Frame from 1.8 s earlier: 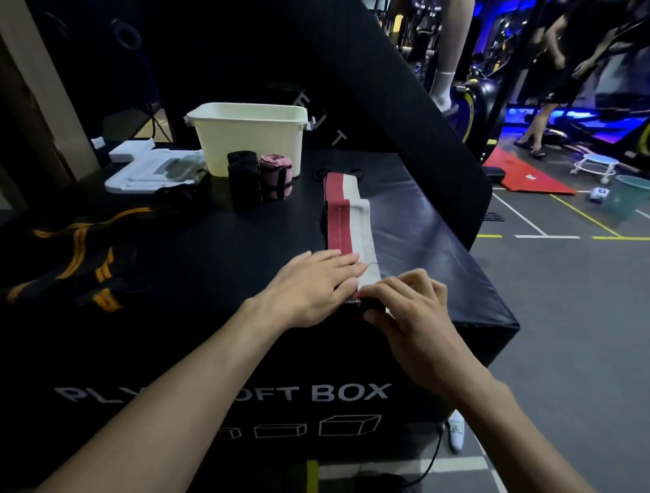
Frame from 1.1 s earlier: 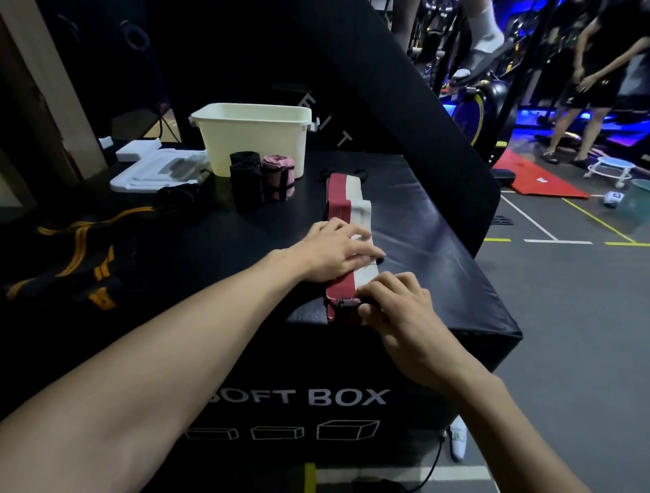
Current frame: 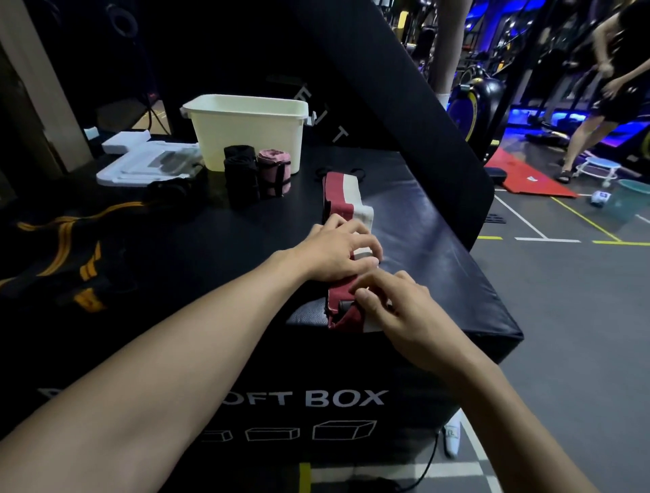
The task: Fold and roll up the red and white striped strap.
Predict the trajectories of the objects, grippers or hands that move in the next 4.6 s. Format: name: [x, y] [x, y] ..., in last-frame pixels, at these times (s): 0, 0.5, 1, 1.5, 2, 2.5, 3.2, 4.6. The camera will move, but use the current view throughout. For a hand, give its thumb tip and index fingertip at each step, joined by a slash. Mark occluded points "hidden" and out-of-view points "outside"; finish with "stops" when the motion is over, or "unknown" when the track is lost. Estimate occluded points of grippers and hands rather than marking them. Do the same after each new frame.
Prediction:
left hand: [377, 260]/[379, 259] [373, 252]/[378, 241] [375, 252]/[378, 240] [374, 251]/[377, 238] [375, 265]/[374, 240] [370, 249]/[371, 251] [370, 244]/[367, 230] [369, 243]/[362, 231]
right hand: [356, 289]/[352, 299] [353, 276]/[356, 292] [360, 279]/[365, 285] [347, 313]/[349, 288] [342, 322]/[343, 307] [343, 308]/[345, 298] [347, 275]/[352, 287] [341, 301]/[333, 272]

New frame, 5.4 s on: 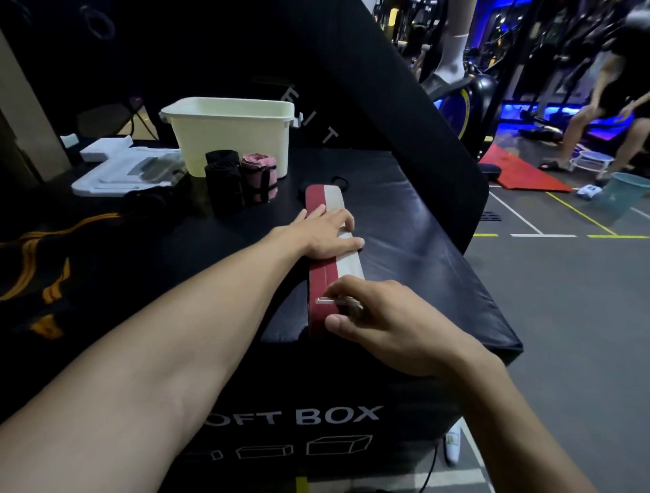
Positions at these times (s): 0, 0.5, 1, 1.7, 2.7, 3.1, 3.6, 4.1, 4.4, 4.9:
left hand: [361, 240]/[350, 233] [358, 231]/[352, 233] [358, 231]/[353, 232] [357, 229]/[353, 228] [355, 243]/[356, 238] [353, 241]/[354, 234] [356, 241]/[358, 232] [359, 241]/[358, 233] [357, 239]/[355, 234] [355, 240]/[334, 244]
right hand: [326, 320]/[326, 299] [325, 312]/[325, 306] [323, 294]/[333, 310] [316, 299]/[344, 300] [332, 331]/[331, 303] [336, 308]/[330, 297] [332, 274]/[340, 305] [312, 314]/[324, 277] [323, 334]/[324, 278] [324, 336]/[319, 293]

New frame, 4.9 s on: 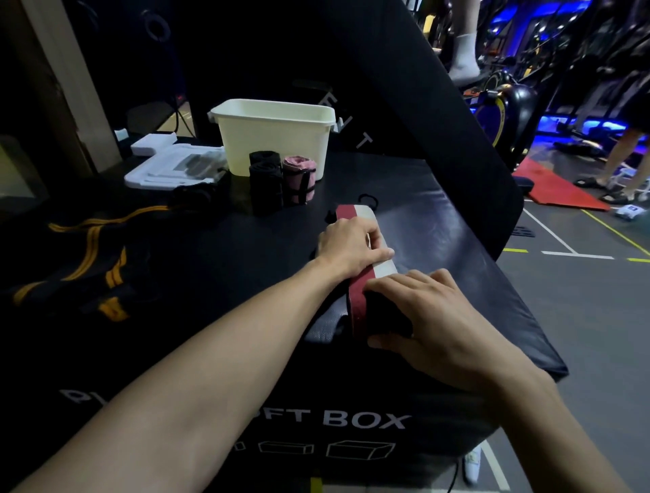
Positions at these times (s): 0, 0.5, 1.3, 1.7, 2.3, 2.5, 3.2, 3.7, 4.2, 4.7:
red and white striped strap: [370, 276] [370, 284] [374, 279] [377, 285] [372, 283] [373, 276] [380, 281] [391, 312] [390, 307] [387, 299]
left hand: [393, 247]/[372, 249] [399, 264]/[374, 263] [367, 277]/[373, 268] [372, 278]/[365, 269] [364, 280]/[360, 273] [366, 278]/[365, 272] [372, 274]/[383, 269] [399, 284]/[425, 289] [389, 283]/[398, 265] [389, 275]/[381, 255]
right hand: [366, 340]/[361, 297] [362, 307]/[353, 292] [373, 288]/[362, 293] [364, 276]/[375, 299] [361, 265]/[361, 264] [352, 292]/[367, 292] [367, 349]/[363, 274] [384, 373]/[381, 312] [388, 353]/[383, 300] [384, 313]/[376, 265]

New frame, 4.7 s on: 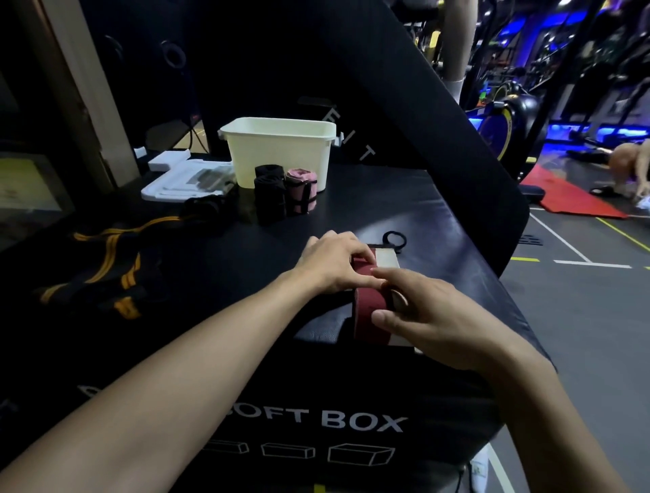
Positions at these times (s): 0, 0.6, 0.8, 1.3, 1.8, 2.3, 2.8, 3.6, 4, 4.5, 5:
red and white striped strap: [379, 302] [380, 302] [382, 302] [381, 303] [378, 294] [380, 288] [380, 287] [380, 286] [403, 280] [396, 295] [383, 292]
left hand: [382, 280]/[376, 261] [382, 279]/[344, 255] [380, 276]/[355, 258] [378, 266]/[359, 261] [375, 264]/[353, 264] [366, 261]/[355, 262] [368, 272]/[357, 269] [366, 271]/[355, 269] [339, 268]/[341, 258] [369, 294]/[358, 276] [352, 292]/[358, 265]
right hand: [372, 313]/[366, 269] [372, 300]/[378, 289] [370, 289]/[370, 288] [366, 277]/[376, 301] [374, 265]/[363, 262] [357, 327]/[364, 265] [352, 307]/[375, 276] [359, 318]/[380, 262] [382, 294]/[413, 262] [392, 301]/[403, 271] [373, 317]/[388, 269]

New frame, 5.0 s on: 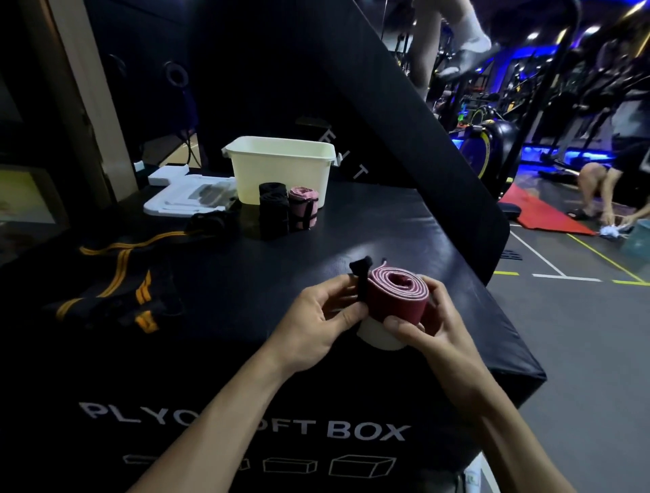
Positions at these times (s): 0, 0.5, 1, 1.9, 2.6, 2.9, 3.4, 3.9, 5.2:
red and white striped strap: [393, 305] [399, 307] [394, 302] [411, 311] [406, 315] [405, 314] [394, 310] [367, 291] [365, 297]
left hand: [364, 305]/[369, 280] [368, 300]/[373, 272] [364, 291]/[359, 288] [336, 275]/[343, 271] [324, 266]/[311, 294] [337, 266]/[337, 284] [356, 291]/[371, 285] [336, 274]/[349, 274] [325, 260]/[345, 274]
right hand: [386, 328]/[397, 283] [398, 321]/[403, 283] [381, 324]/[399, 278] [412, 319]/[399, 307] [407, 322]/[395, 302] [412, 315]/[392, 302] [416, 293]/[368, 290] [391, 264]/[363, 257] [351, 315]/[376, 261]

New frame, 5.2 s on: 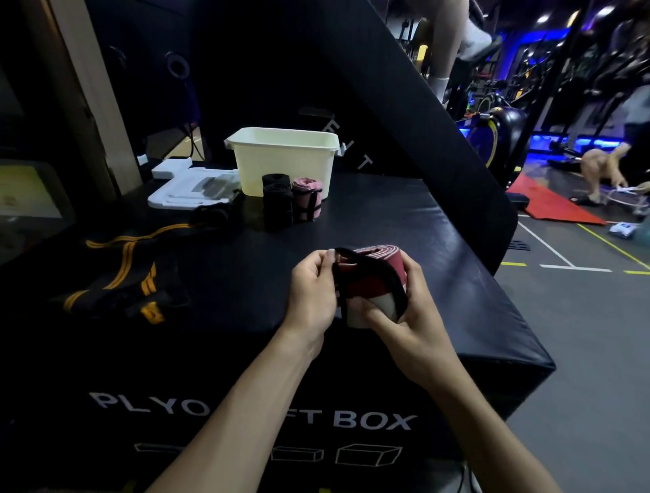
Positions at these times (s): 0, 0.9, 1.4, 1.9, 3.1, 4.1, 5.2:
red and white striped strap: [371, 287] [374, 286] [377, 289] [376, 288] [377, 278] [374, 289] [377, 301]
left hand: [330, 250]/[350, 263] [335, 248]/[345, 268] [333, 248]/[349, 264] [337, 265]/[349, 282] [343, 269]/[350, 270] [345, 276]/[354, 290] [347, 274]/[355, 273]
right hand: [356, 304]/[382, 250] [367, 288]/[384, 263] [374, 288]/[381, 271] [374, 290]/[386, 263] [401, 274]/[393, 249] [357, 316]/[383, 261] [372, 336]/[376, 271]

